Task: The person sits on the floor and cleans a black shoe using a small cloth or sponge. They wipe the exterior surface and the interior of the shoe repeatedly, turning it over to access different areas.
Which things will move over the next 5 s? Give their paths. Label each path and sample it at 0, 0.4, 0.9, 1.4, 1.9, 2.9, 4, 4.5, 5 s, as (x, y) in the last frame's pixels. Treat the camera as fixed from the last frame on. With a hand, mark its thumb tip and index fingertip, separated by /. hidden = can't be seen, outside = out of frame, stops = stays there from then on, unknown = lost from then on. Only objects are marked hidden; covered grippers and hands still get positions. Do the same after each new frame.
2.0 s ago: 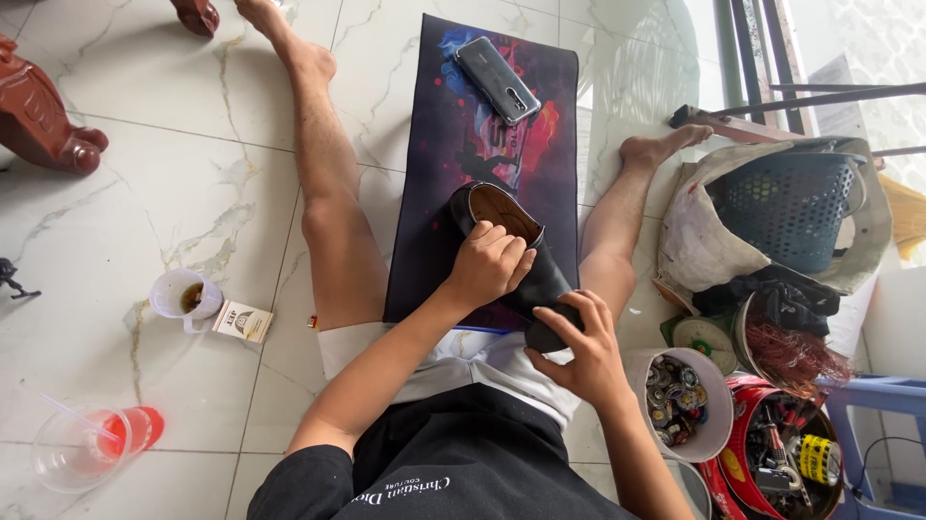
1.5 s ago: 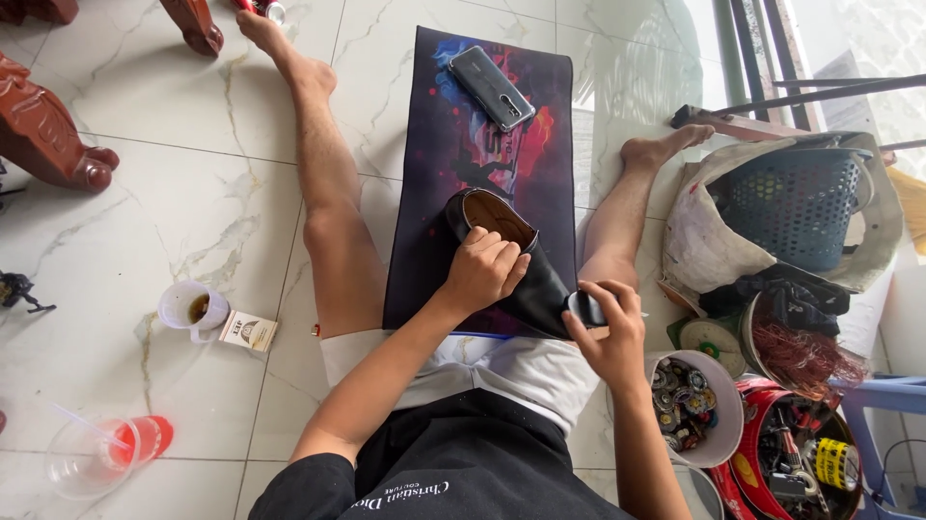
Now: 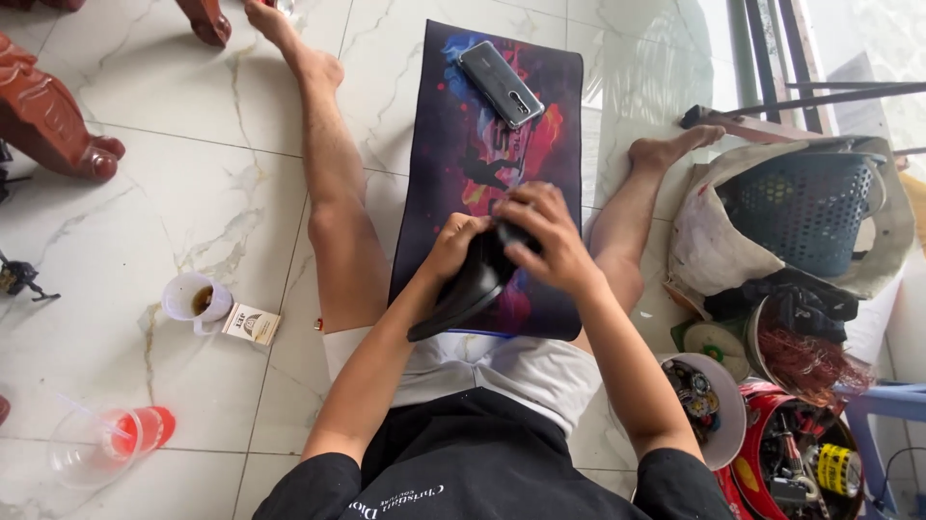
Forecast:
small black polishing sponge: (517, 235) (534, 214) (506, 235) (530, 213) (543, 212) (508, 250) (506, 272) (530, 233) (525, 243)
right hand: (508, 253)/(495, 207) (518, 231)/(523, 189) (503, 243)/(504, 200) (515, 234)/(516, 197) (523, 229)/(526, 199) (503, 264)/(497, 233) (494, 292)/(483, 260) (513, 257)/(508, 226) (507, 262)/(502, 231)

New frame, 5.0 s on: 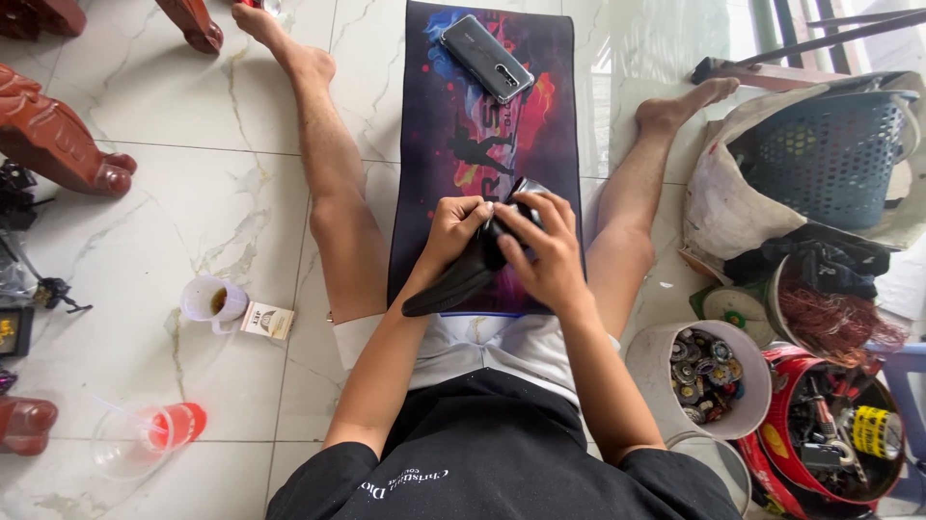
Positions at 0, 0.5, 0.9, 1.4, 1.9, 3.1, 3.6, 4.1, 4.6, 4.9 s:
black leather shoe: (473, 263) (466, 266) (473, 258) (473, 259) (477, 256) (474, 262) (487, 251) (489, 250) (490, 254) (475, 264)
small black polishing sponge: (512, 224) (496, 250) (510, 233) (517, 226) (531, 228) (513, 234) (559, 200) (561, 188) (547, 199) (511, 232)
right hand: (495, 245)/(487, 214) (483, 272)/(473, 239) (491, 255)/(484, 224) (499, 243)/(493, 214) (514, 244)/(511, 214) (503, 243)/(498, 214) (538, 213)/(543, 176) (545, 191)/(550, 161) (532, 205)/(535, 174) (497, 243)/(497, 205)

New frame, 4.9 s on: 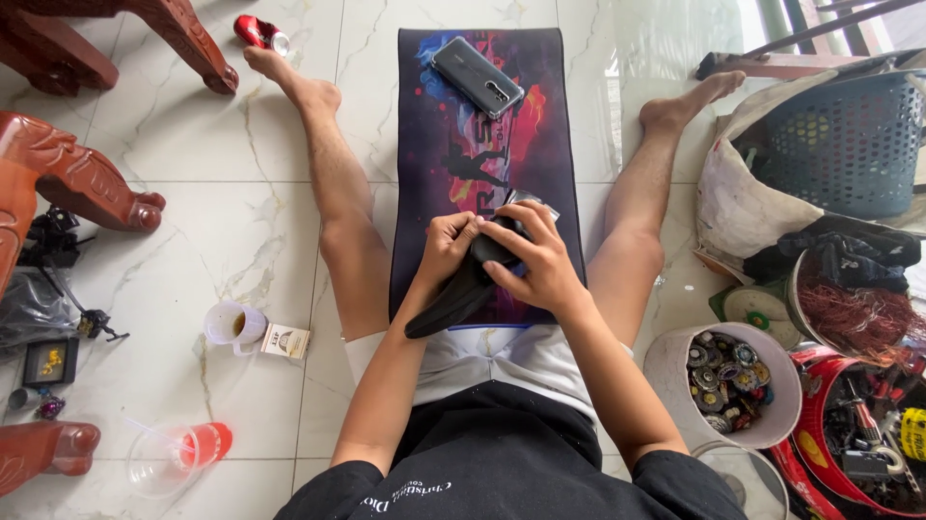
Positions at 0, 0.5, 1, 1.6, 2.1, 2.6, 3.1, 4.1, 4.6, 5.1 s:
small black polishing sponge: (496, 244) (515, 229) (517, 230) (520, 228) (521, 229) (522, 228) (521, 229) (470, 275) (479, 256) (510, 231)
right hand: (484, 256)/(481, 219) (496, 249)/(496, 212) (501, 244)/(505, 204) (504, 242)/(508, 203) (505, 242)/(511, 203) (506, 242)/(513, 204) (505, 243)/(512, 204) (459, 284)/(458, 246) (464, 276)/(460, 239) (495, 243)/(502, 205)

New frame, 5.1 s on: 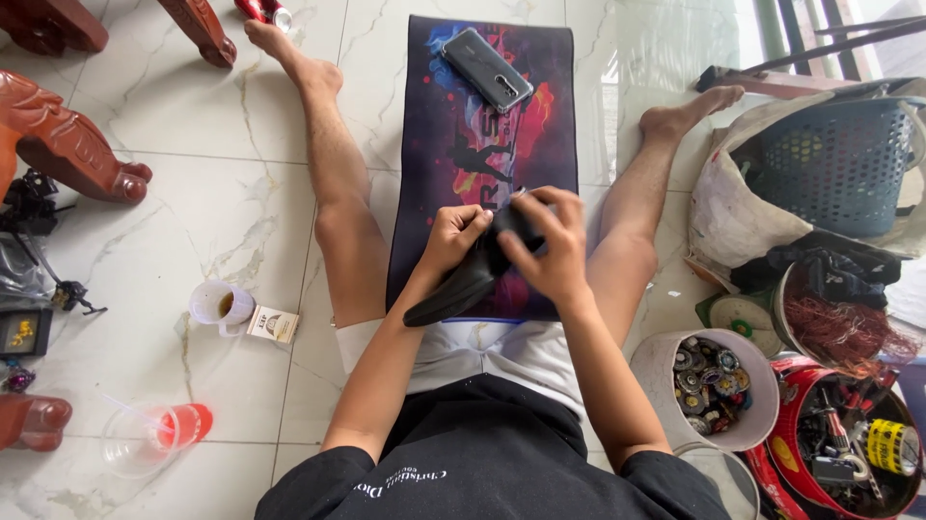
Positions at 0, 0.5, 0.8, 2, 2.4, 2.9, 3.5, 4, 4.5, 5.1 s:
black leather shoe: (472, 270) (467, 279) (477, 268) (471, 276) (471, 278) (478, 268) (474, 274) (524, 221) (520, 225) (508, 260)
small black polishing sponge: (518, 225) (493, 247) (525, 217) (501, 238) (504, 240) (528, 212) (489, 251) (484, 265) (498, 252) (533, 225)
left hand: (490, 215)/(483, 241) (492, 213)/(485, 241) (490, 213)/(481, 242) (488, 213)/(480, 242) (487, 213)/(476, 243) (485, 215)/(475, 245) (499, 201)/(489, 229) (514, 191)/(504, 222) (514, 190)/(503, 222) (512, 202)/(503, 233)
right hand: (502, 237)/(512, 200) (480, 260)/(486, 219) (507, 227)/(518, 190) (488, 243)/(495, 206) (488, 243)/(501, 208) (505, 224)/(514, 190) (473, 270)/(472, 228) (474, 281)/(473, 246) (473, 279)/(471, 241) (512, 251)/(511, 216)

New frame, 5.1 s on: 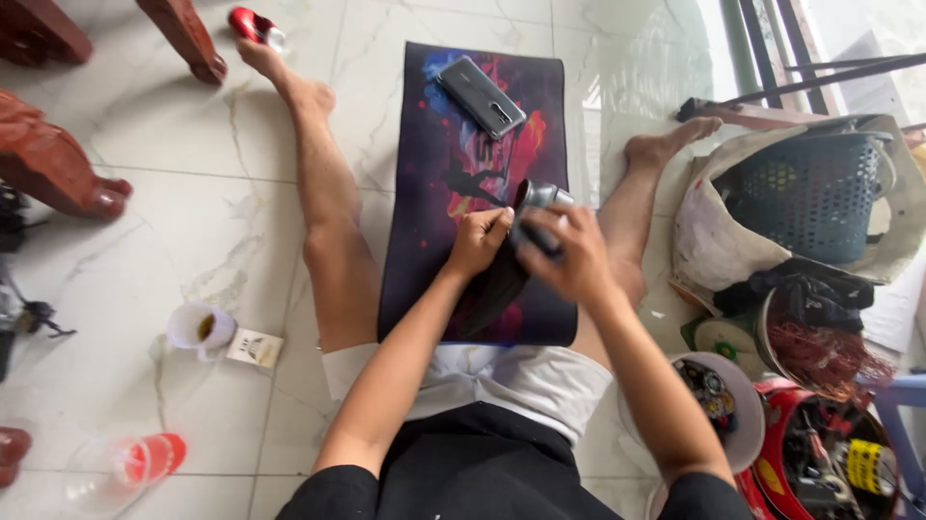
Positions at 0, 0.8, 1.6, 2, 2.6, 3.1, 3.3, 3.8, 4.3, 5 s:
black leather shoe: (503, 269) (507, 250) (482, 270) (488, 283) (494, 281) (504, 262) (491, 273) (486, 270) (500, 258) (483, 270)
small black polishing sponge: (538, 237) (554, 197) (508, 239) (509, 258) (518, 265) (557, 209) (515, 250) (532, 235) (559, 209) (509, 257)
left hand: (510, 210)/(500, 241) (504, 200)/(496, 229) (507, 199)/(515, 218) (511, 200)/(524, 210) (517, 203)/(507, 229) stops
right hand: (515, 262)/(518, 226) (539, 208)/(541, 172) (511, 246)/(504, 218) (501, 262)/(491, 236) (509, 271)/(503, 236) (542, 230)/(549, 184) (514, 266)/(501, 226) (516, 249)/(524, 211) (537, 222)/(540, 188) (476, 279)/(486, 239)

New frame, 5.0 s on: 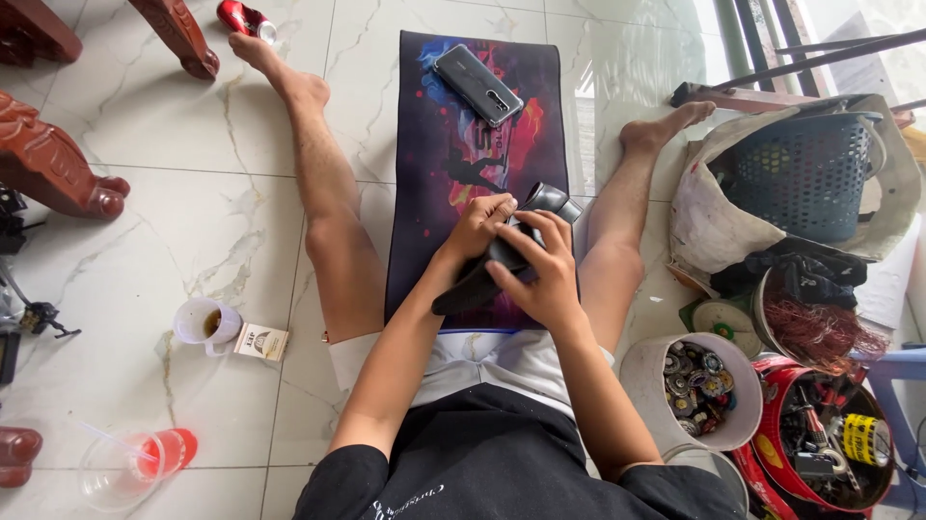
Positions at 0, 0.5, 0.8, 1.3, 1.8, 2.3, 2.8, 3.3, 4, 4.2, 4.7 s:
black leather shoe: (485, 267) (509, 240) (482, 272) (511, 252) stops
small black polishing sponge: (509, 251) (479, 275) (508, 238) (563, 180) (570, 186) (573, 194) (566, 183) (566, 182) (559, 179) (570, 183) (571, 185)
right hand: (478, 275)/(486, 235) (462, 293)/(470, 252) (487, 254)/(490, 215) (576, 166)/(555, 159) (596, 178)/(570, 163) (602, 181)/(566, 168) (583, 175)/(562, 165) (581, 176)/(562, 165) (576, 174)/(560, 164) (591, 180)/(568, 167) (580, 187)/(568, 171)

